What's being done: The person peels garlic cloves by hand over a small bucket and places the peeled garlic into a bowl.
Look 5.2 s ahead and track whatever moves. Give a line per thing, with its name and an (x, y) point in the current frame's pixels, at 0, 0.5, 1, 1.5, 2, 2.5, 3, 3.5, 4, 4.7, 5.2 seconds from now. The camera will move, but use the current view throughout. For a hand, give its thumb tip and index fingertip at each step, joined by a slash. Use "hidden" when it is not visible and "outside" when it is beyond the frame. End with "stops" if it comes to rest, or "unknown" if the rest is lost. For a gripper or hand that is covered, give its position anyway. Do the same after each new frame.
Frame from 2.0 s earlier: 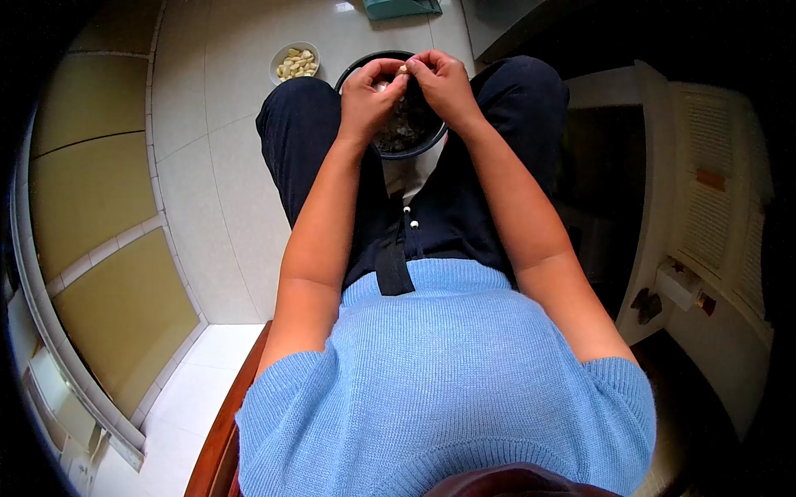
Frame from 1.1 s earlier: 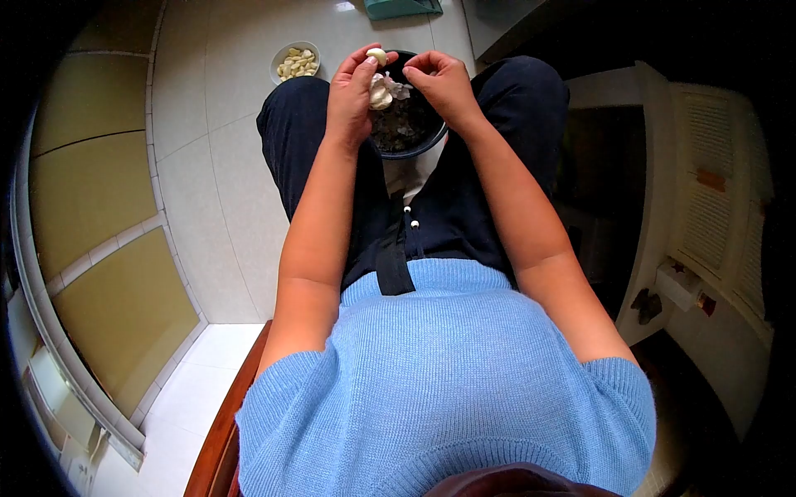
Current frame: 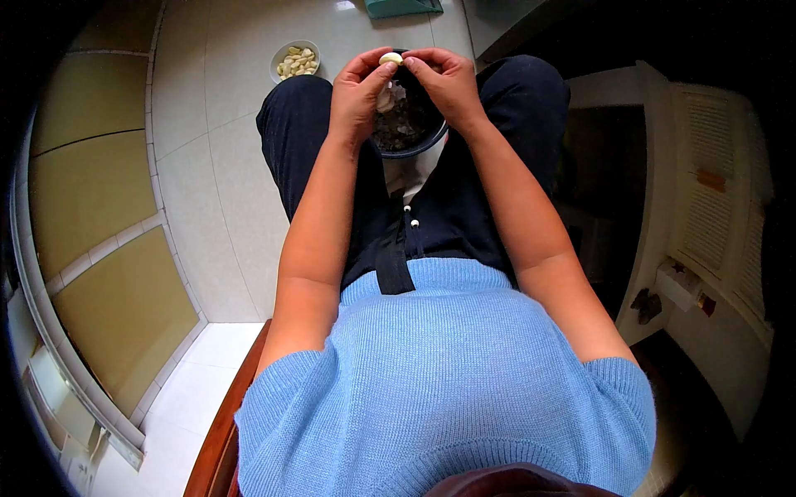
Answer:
pale garlic clove: (391, 58) (393, 62) (393, 59) (404, 65) (403, 62) (403, 68) stops
partial white garlic bulb: (387, 97) (387, 98) (386, 96) (387, 98) (381, 99) (375, 86) stops
left hand: (394, 65)/(393, 51) (397, 69)/(395, 54) (394, 66)/(393, 51) (402, 73)/(402, 60) (393, 70)/(396, 67) (398, 78)/(395, 79) (393, 74)/(394, 70) (397, 77)/(394, 79) (396, 78)/(392, 79) stops

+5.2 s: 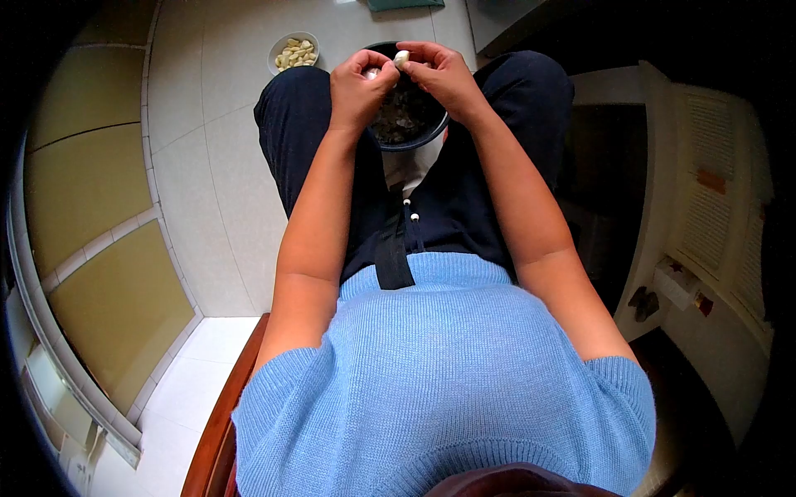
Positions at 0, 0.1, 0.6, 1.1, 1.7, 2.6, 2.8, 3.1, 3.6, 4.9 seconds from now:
left hand: (394, 65)/(391, 66) (393, 65)/(390, 66) (396, 58)/(394, 55) (386, 59)/(385, 60) (398, 64)/(395, 58) (398, 63)/(394, 55) (402, 63)/(397, 49) (399, 62)/(395, 54) (395, 64)/(388, 62) (391, 58)/(388, 57)

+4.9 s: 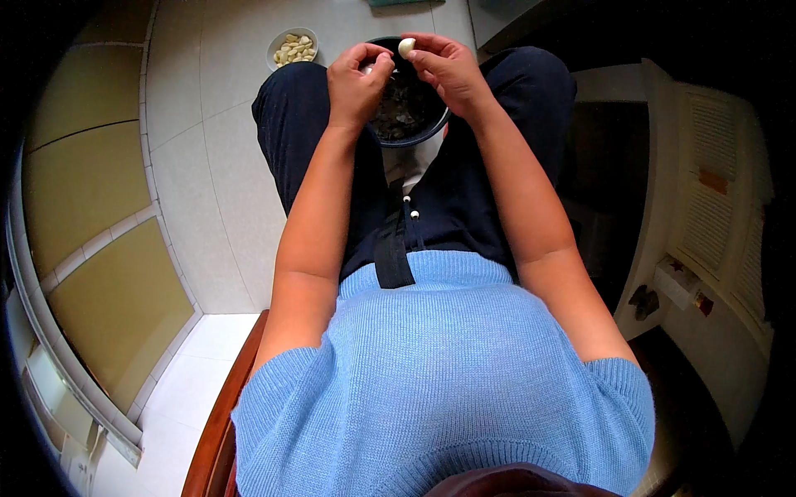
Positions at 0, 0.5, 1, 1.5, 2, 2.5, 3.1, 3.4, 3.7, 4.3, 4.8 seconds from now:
partial white garlic bulb: (369, 70) (385, 91) (387, 93) (385, 87) (370, 68) (371, 69) (372, 69) (373, 69) (372, 69) (379, 88) (380, 88)
right hand: (413, 51)/(406, 37) (402, 63)/(395, 46) (400, 66)/(397, 52) (402, 60)/(399, 45) (406, 58)/(403, 43) (405, 55)/(401, 44) (419, 46)/(410, 36) (420, 47)/(411, 35) (414, 52)/(405, 37) (405, 62)/(398, 46) (403, 60)/(396, 45)

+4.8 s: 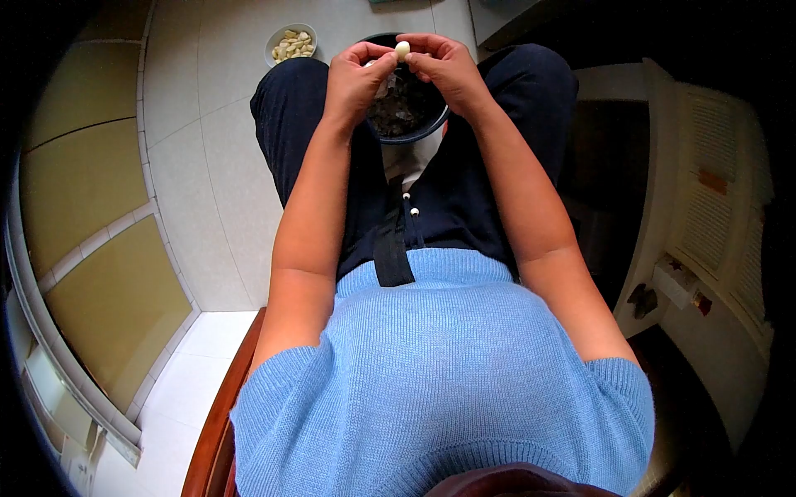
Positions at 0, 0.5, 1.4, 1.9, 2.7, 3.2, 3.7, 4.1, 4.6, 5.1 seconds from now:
partial white garlic bulb: (382, 84) (382, 82) (372, 66) (378, 80) (377, 82) (383, 79) (385, 77) (384, 76) (375, 68) (375, 75)
right hand: (406, 56)/(399, 41) (409, 53)/(402, 38) (415, 43)/(410, 34) (408, 52)/(409, 37) (406, 55)/(404, 40) (415, 40)/(409, 39) (414, 46)/(409, 36) (417, 44)/(402, 39) (409, 55)/(401, 53) (406, 59)/(399, 57)

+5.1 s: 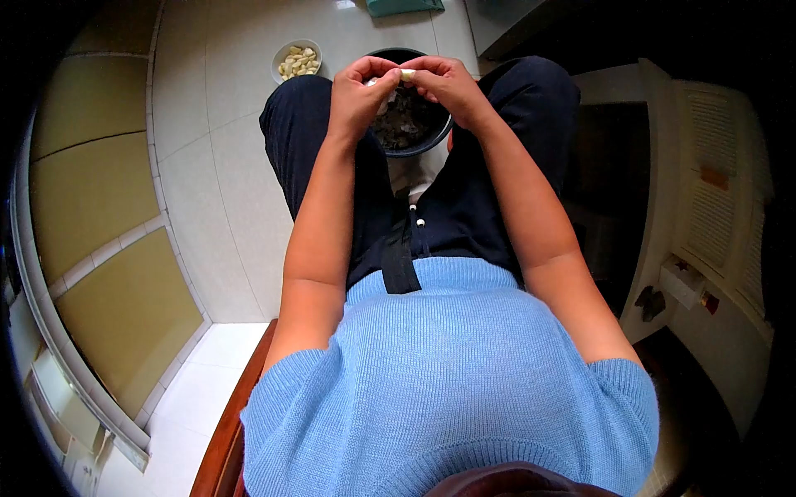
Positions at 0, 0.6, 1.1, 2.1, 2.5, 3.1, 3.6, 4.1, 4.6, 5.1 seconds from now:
pale garlic clove: (407, 75) (403, 63) (307, 56) hidden hidden hidden hidden hidden hidden hidden
partial white garlic bulb: (379, 92) (394, 118) (303, 128) (325, 89) (358, 95) (398, 90) (394, 97) (402, 83) (392, 80) (402, 80)
pale garlic clove: hidden (420, 73) (314, 57) hidden hidden hidden hidden hidden hidden hidden
left hand: (397, 72)/(398, 71) (379, 83)/(384, 80) (292, 116)/(296, 112) (310, 87)/(302, 70) (350, 102)/(328, 71) (397, 82)/(395, 60) (382, 74)/(377, 55) (393, 69)/(376, 50) (370, 69)/(370, 54) (408, 72)/(387, 53)
right hand: (408, 75)/(401, 73) (403, 50)/(391, 59) (301, 50)/(303, 54) (365, 44)/(365, 58) (400, 95)/(392, 89) (403, 84)/(405, 73) (397, 91)/(402, 86) (419, 65)/(419, 70) (418, 73)/(414, 72) (407, 68)/(410, 72)

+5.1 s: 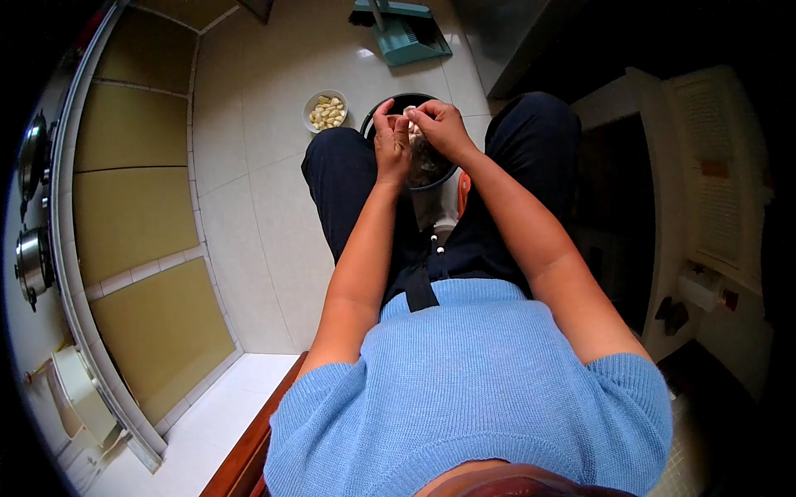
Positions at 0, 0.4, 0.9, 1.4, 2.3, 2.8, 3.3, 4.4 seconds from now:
partial white garlic bulb: (407, 124) (397, 125) (394, 123) (407, 127) (396, 126) (403, 124) (399, 129) (392, 132)
left hand: (408, 117)/(392, 102) (377, 113)/(381, 103) (377, 111)/(379, 105) (404, 116)/(396, 104) (370, 112)/(383, 105) (388, 111)/(405, 114) (385, 115)/(404, 121) (375, 113)/(390, 114)
right hand: (410, 113)/(414, 117) (423, 111)/(425, 118) (408, 116)/(409, 115) (410, 121)/(412, 127) (418, 121)/(416, 125) (401, 122)/(411, 128) (402, 130)/(405, 135) (418, 109)/(411, 119)

